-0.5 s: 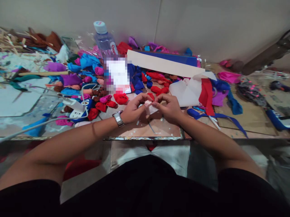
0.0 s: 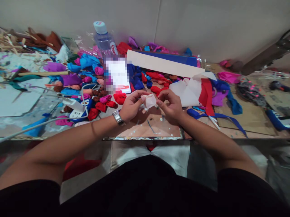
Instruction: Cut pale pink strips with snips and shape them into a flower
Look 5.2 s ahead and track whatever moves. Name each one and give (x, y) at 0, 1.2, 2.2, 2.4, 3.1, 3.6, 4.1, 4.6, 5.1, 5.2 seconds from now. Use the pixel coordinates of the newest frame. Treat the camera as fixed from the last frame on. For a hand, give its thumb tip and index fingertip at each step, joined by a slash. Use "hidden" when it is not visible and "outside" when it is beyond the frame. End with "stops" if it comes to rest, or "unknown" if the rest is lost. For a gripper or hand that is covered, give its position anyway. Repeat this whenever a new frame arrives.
left hand: (148, 97)/(149, 95) (152, 105)/(153, 93) (152, 103)/(152, 102) (152, 103)/(151, 104) (153, 105)/(152, 101) (147, 97)/(147, 93) (149, 100)/(148, 96) (150, 100)/(148, 97) (151, 99)/(148, 99) (149, 98)/(146, 99)
right hand: (156, 102)/(158, 99) (151, 104)/(154, 101) (149, 109)/(149, 100) (149, 111)/(148, 101) (151, 106)/(153, 103) (156, 103)/(154, 96) (155, 102)/(153, 101) (157, 102)/(155, 102) (157, 103)/(155, 100) (152, 112)/(152, 102)

